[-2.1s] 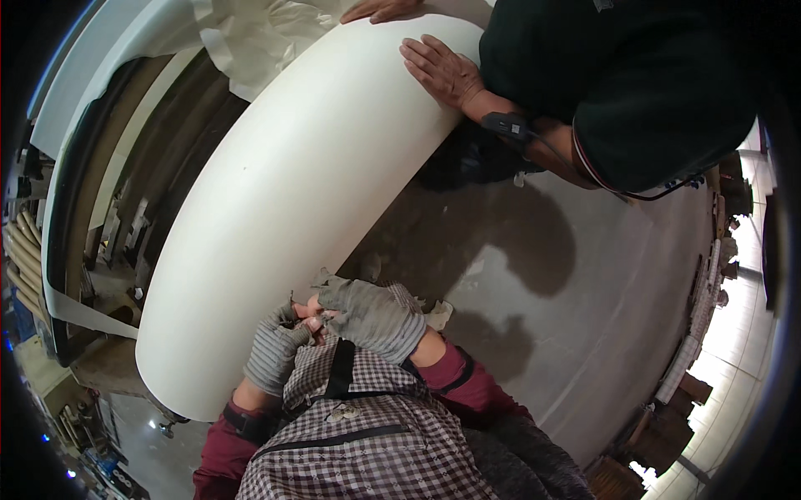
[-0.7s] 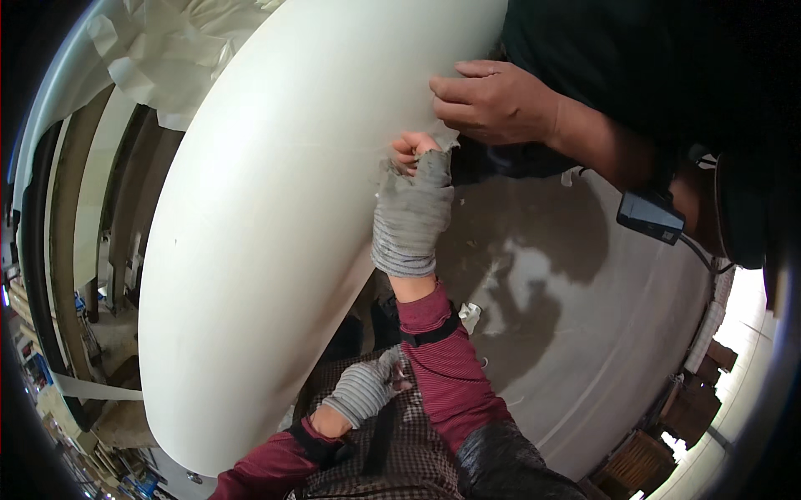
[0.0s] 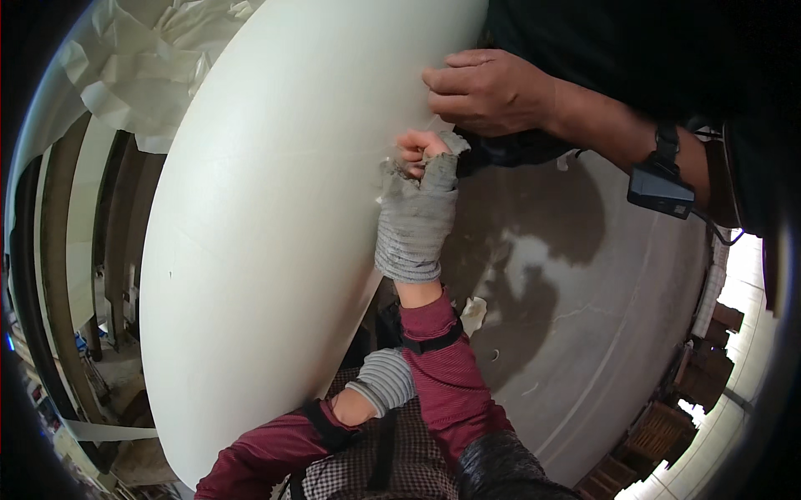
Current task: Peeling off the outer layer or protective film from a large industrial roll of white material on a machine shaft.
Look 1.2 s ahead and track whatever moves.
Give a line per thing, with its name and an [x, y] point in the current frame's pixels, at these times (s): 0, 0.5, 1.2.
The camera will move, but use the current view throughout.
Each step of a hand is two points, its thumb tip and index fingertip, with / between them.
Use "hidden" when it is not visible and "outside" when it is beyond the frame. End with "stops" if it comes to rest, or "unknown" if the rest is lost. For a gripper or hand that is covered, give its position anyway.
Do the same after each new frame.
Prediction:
right hand: [386, 163]/[403, 141] [384, 151]/[391, 145] [450, 232]/[445, 227]

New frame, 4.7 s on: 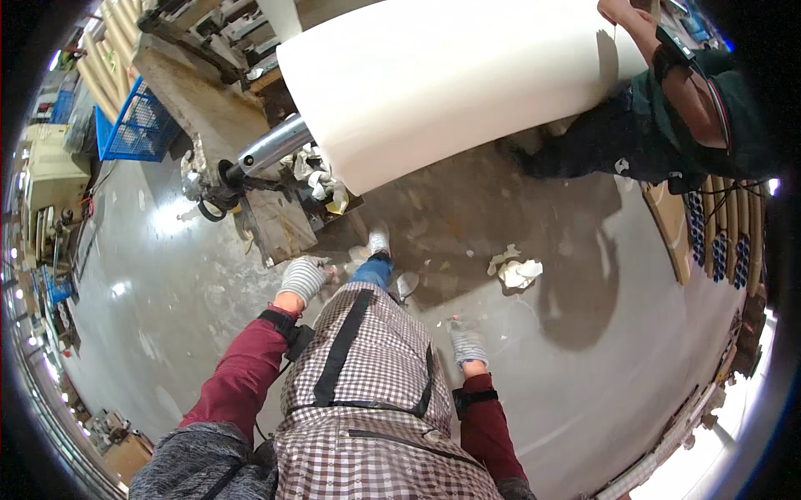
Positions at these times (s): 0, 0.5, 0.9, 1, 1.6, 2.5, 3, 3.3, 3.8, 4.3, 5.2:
small metal blade: hidden hidden [317, 197] [307, 199] [339, 191] [384, 180] hidden hidden hidden hidden hidden
left hand: [335, 273]/[323, 268] [339, 255]/[337, 245] [297, 180]/[327, 179] [275, 182]/[315, 176] [262, 198]/[265, 192] [345, 162]/[345, 162] [358, 179]/[351, 177] [359, 172]/[347, 177] [359, 167]/[349, 173] [356, 164]/[348, 171] [368, 174]/[359, 179]
right hand: [446, 321]/[449, 320] [387, 270]/[392, 264] [322, 201]/[333, 192] [315, 201]/[323, 191] [343, 220]/[328, 213] [387, 175]/[388, 165] [427, 212]/[428, 204] [427, 211]/[432, 198] [444, 208]/[440, 206] [428, 222]/[431, 208] [441, 212]/[437, 209]

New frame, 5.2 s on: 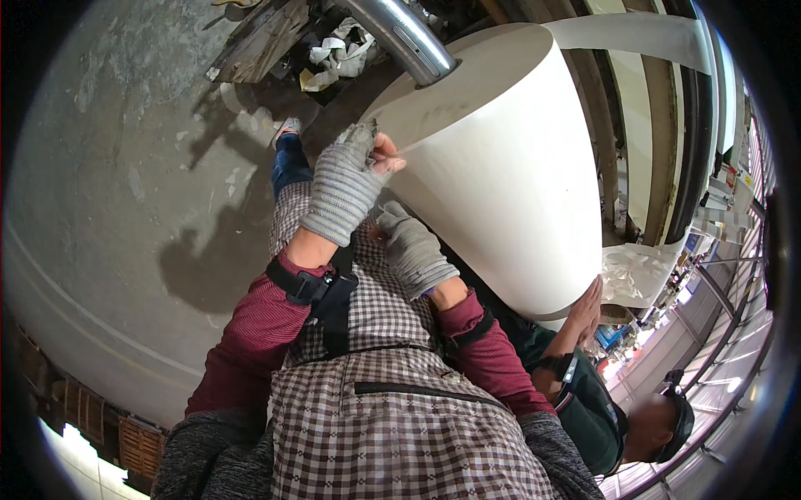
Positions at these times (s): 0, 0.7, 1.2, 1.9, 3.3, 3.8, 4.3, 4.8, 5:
left hand: [398, 163]/[387, 153] [386, 161]/[377, 156] [364, 163]/[366, 156] [385, 161]/[372, 157] [399, 159]/[386, 156] [396, 155]/[387, 154] [392, 155]/[385, 153] [391, 153]/[378, 154] [382, 152]/[373, 149]
right hand: [379, 236]/[378, 227] [378, 235]/[373, 220] [377, 247]/[380, 237] [373, 248]/[377, 237] [427, 185]/[427, 183] [426, 181]/[420, 181] [421, 176]/[419, 171] [407, 183]/[404, 174] [405, 184]/[402, 173]

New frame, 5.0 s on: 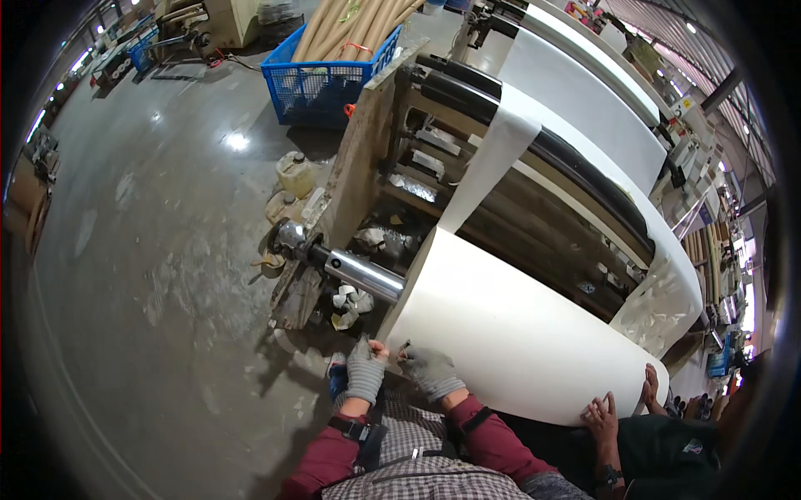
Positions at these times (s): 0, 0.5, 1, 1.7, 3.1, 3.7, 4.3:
small metal blade: [406, 353] [404, 351] [412, 356] [413, 339] hidden [458, 396] hidden
left hand: [386, 349]/[380, 349] [389, 342]/[383, 342] [397, 345]/[391, 346] [397, 344]/[392, 340] [370, 336]/[373, 330] [363, 318]/[355, 320] [450, 302]/[454, 288]
right hand: [405, 363]/[403, 357] [404, 361]/[407, 353] [412, 363]/[414, 359] [417, 347]/[415, 340] [388, 353]/[387, 335] [456, 399]/[458, 397] [455, 397]/[458, 395]

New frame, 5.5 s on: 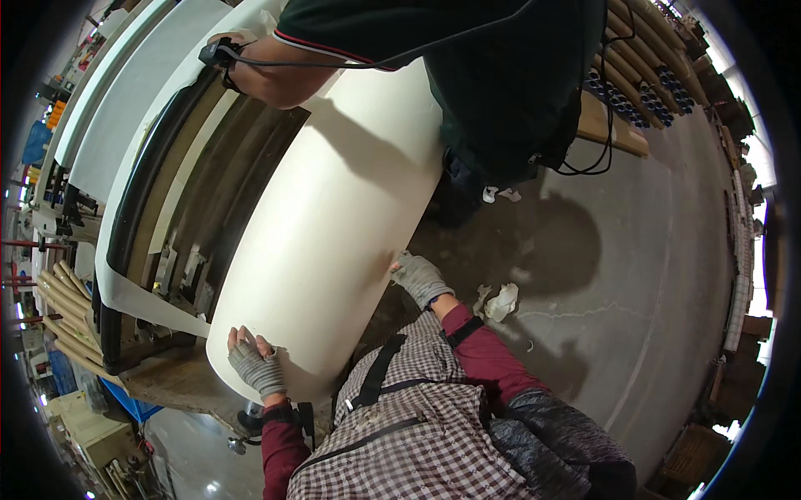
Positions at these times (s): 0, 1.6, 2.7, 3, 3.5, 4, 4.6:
left hand: [257, 340]/[242, 329] [258, 352]/[241, 339] [257, 355]/[239, 339] [260, 352]/[242, 339] [259, 322]/[246, 306] [294, 265]/[287, 247] [294, 265]/[288, 249]
right hand: [391, 271]/[394, 268] [410, 134]/[415, 113] [411, 127]/[413, 115] [415, 122]/[416, 116] [419, 119]/[424, 127] [424, 152]/[430, 150] [424, 128]/[430, 129]

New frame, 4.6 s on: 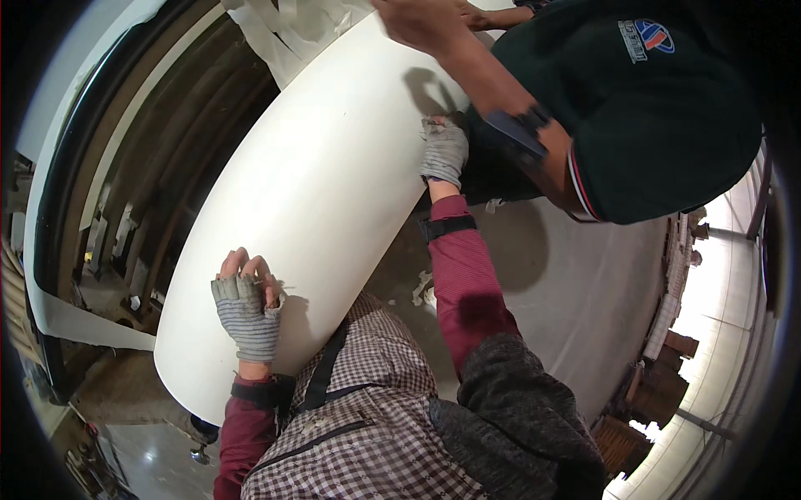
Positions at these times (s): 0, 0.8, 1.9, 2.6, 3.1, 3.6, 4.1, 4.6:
small metal blade: hidden [405, 118] hidden hidden hidden hidden hidden [275, 249]
left hand: [265, 279]/[257, 259] [266, 282]/[258, 261] [271, 286]/[261, 264] [283, 291]/[268, 268] [279, 299]/[267, 275] [282, 294]/[269, 270] [294, 303]/[268, 279] [275, 281]/[259, 259]
right hand: [429, 119]/[432, 120] [398, 129]/[405, 131] [262, 60]/[270, 66] [229, 2]/[231, 7] outside outside unknown

